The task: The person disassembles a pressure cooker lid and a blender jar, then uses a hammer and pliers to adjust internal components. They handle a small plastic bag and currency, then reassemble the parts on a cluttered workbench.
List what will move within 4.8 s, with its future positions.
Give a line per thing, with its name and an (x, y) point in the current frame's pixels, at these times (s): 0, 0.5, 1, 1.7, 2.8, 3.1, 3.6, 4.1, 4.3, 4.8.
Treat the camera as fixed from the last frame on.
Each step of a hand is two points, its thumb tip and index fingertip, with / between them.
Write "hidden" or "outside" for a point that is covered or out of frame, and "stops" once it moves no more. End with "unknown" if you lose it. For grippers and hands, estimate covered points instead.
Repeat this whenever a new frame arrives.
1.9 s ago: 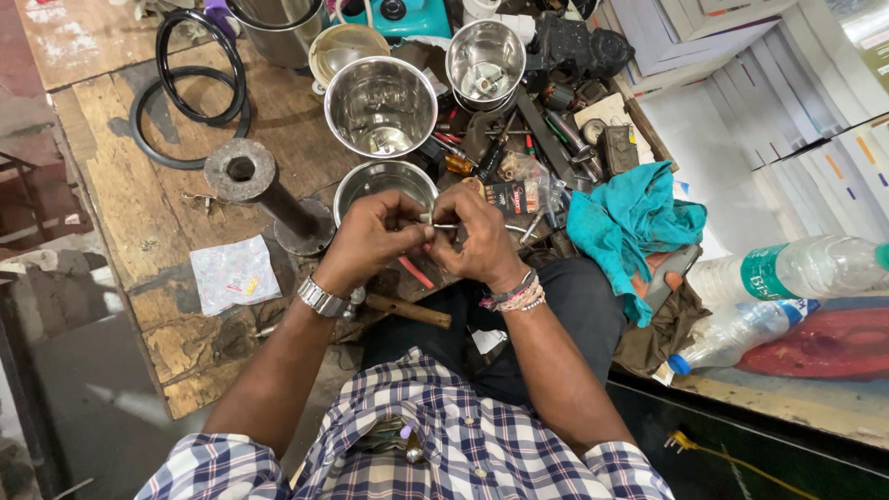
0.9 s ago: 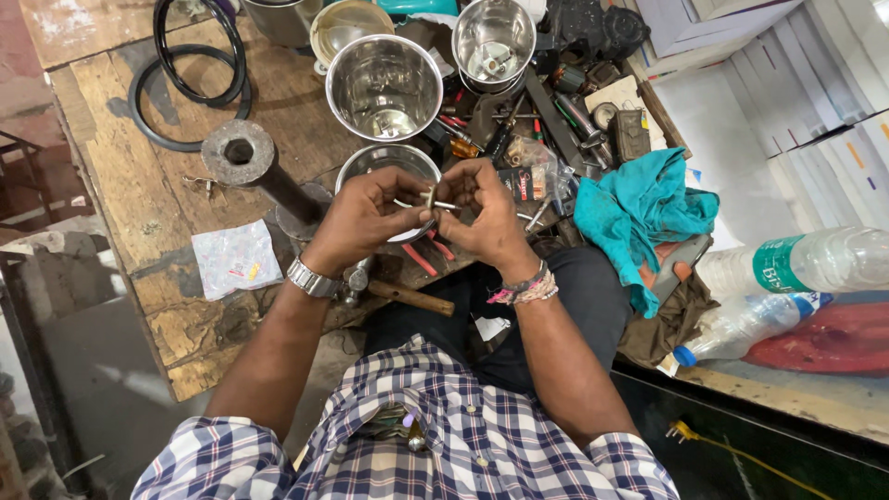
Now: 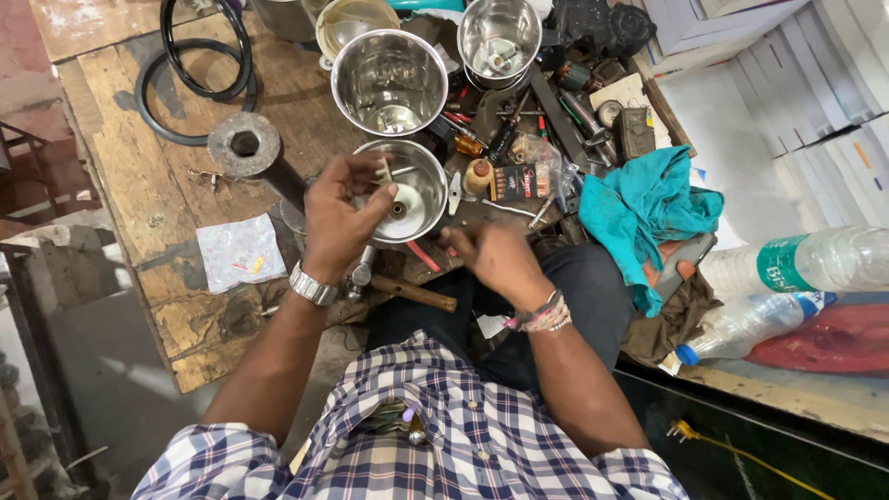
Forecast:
cream plastic blender coupler: (385, 169) (355, 207) (341, 200) (351, 211) (374, 133) (386, 128) (388, 128) (519, 111) (468, 157) (473, 139)
short metal shaft: (401, 171) (372, 200) (355, 199) (366, 208) (392, 128) (401, 129) (404, 129) hidden hidden hidden
red-handled pliers: (422, 251) (422, 251) (416, 219) (435, 196) (437, 186) (440, 185) (444, 184) (495, 197) (462, 208) (424, 156)
left hand: (398, 188)/(385, 165) (363, 216)/(349, 200) (351, 210)/(339, 197) (359, 217)/(345, 206) (383, 143)/(370, 128) (393, 143)/(378, 128) (394, 139)/(381, 121) (427, 246)/(451, 237) (420, 258)/(464, 222) (415, 193)/(388, 166)
right hand: (444, 237)/(452, 239) (401, 274)/(416, 214) (426, 253)/(428, 233) (460, 221)/(450, 220) (437, 225)/(429, 200) (435, 228)/(433, 197) (432, 227)/(437, 204) (452, 239)/(447, 214) (436, 266)/(422, 245) (484, 106)/(453, 103)

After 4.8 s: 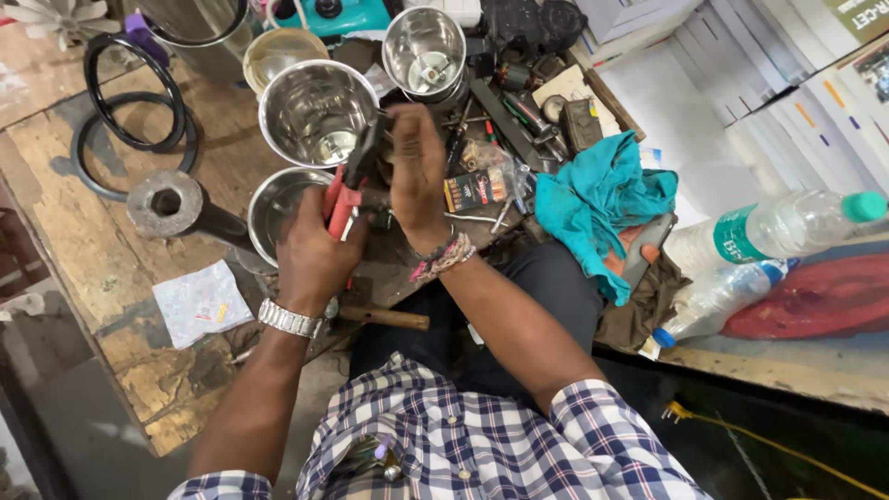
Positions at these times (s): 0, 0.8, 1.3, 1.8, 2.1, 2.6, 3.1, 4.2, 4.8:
cream plastic blender coupler: (409, 157) (416, 130) (428, 134) (377, 109) (332, 132) (330, 140) (327, 139) hidden hidden
short metal shaft: hidden (404, 122) (418, 127) (357, 105) (311, 128) (308, 135) (306, 135) hidden hidden
red-handled pliers: (347, 187) (365, 172) (373, 177) (315, 169) (284, 198) (280, 207) (288, 206) (387, 197) (375, 198)
teal cloth: (601, 201) (601, 201) (601, 201) (601, 201) (601, 201) (636, 289) (552, 301) (446, 223) (440, 148)
left hand: (366, 217)/(335, 194) (384, 209)/(354, 181) (378, 217)/(354, 188) (341, 208)/(310, 176) (326, 233)/(292, 217) (323, 240)/(293, 229) (339, 242)/(311, 230) (382, 216)/(351, 193) (379, 235)/(358, 202)
right hand: (411, 123)/(385, 123) (432, 137)/(408, 138) (449, 127)/(425, 140) (403, 239)/(421, 228) (538, 207)/(555, 152) (650, 266)/(661, 242) (561, 302)/(571, 263) (473, 128)/(449, 128) (471, 106)/(446, 99)

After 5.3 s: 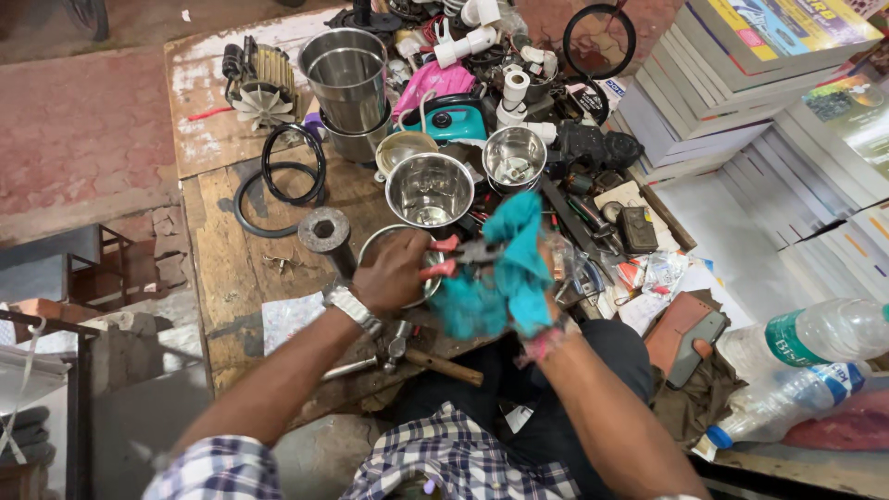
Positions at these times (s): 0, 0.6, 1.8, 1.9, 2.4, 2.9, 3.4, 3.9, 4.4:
cream plastic blender coupler: hidden (452, 231) (492, 246) (490, 247) (482, 243) (482, 253) (497, 263) hidden hidden
short metal shaft: hidden (438, 226) (479, 241) (478, 241) (472, 235) (470, 236) (460, 236) (483, 334) (457, 317)
red-handled pliers: (449, 257) (396, 263) (435, 276) (434, 275) (428, 273) (427, 271) (418, 275) (444, 361) (427, 346)
teal cloth: (506, 271) (628, 367) stops
left hand: (454, 267)/(434, 246) (405, 291)/(391, 268) (434, 312)/(417, 290) (435, 312)/(417, 290) (431, 307)/(414, 284) (429, 305)/(410, 284) (424, 311)/(403, 290) (444, 403)/(426, 393) (427, 372)/(427, 361)
right hand: (517, 224)/(496, 232) (613, 374)/(651, 325) (485, 254)/(477, 246) (502, 241)/(474, 256) (522, 241)/(485, 239) (538, 234)/(491, 221) (502, 268)/(498, 232) (496, 302)/(489, 291) (503, 297)/(498, 284)

